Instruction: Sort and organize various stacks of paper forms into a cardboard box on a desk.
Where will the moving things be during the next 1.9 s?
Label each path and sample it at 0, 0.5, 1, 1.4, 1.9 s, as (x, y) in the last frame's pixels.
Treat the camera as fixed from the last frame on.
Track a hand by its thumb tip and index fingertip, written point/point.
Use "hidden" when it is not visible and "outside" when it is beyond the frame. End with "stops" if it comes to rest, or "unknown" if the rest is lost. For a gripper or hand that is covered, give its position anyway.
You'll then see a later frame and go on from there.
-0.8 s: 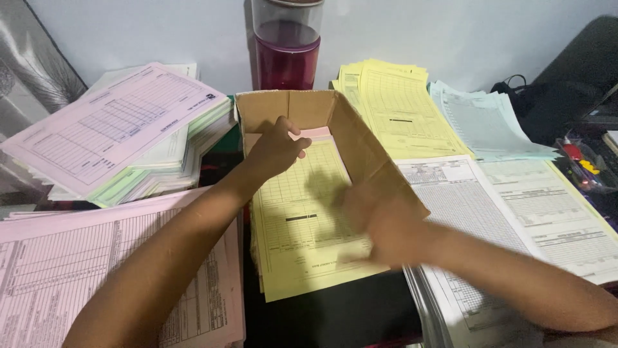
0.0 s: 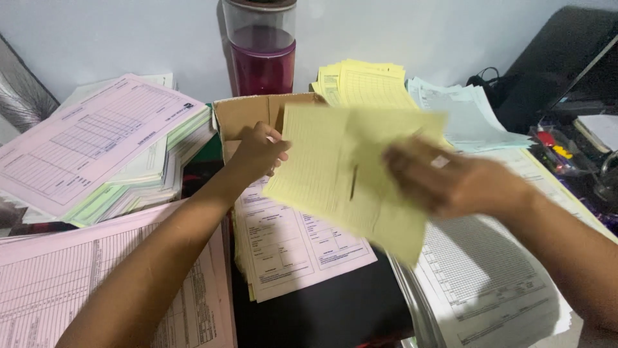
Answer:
yellow paper form with black bar: (352, 179) (397, 116) (384, 114) stops
pink four-panel form with blue sheet: (297, 230) (297, 230) (297, 230) (297, 230) (283, 201)
left hand: (286, 143)/(278, 137) (286, 160)/(286, 154) (278, 192)/(281, 172) (292, 148)/(283, 134) (224, 99)/(195, 65)
right hand: (406, 182)/(399, 173) (436, 142)/(419, 130) (386, 148)/(389, 120) (333, 266)/(304, 250) (328, 231)/(320, 195)

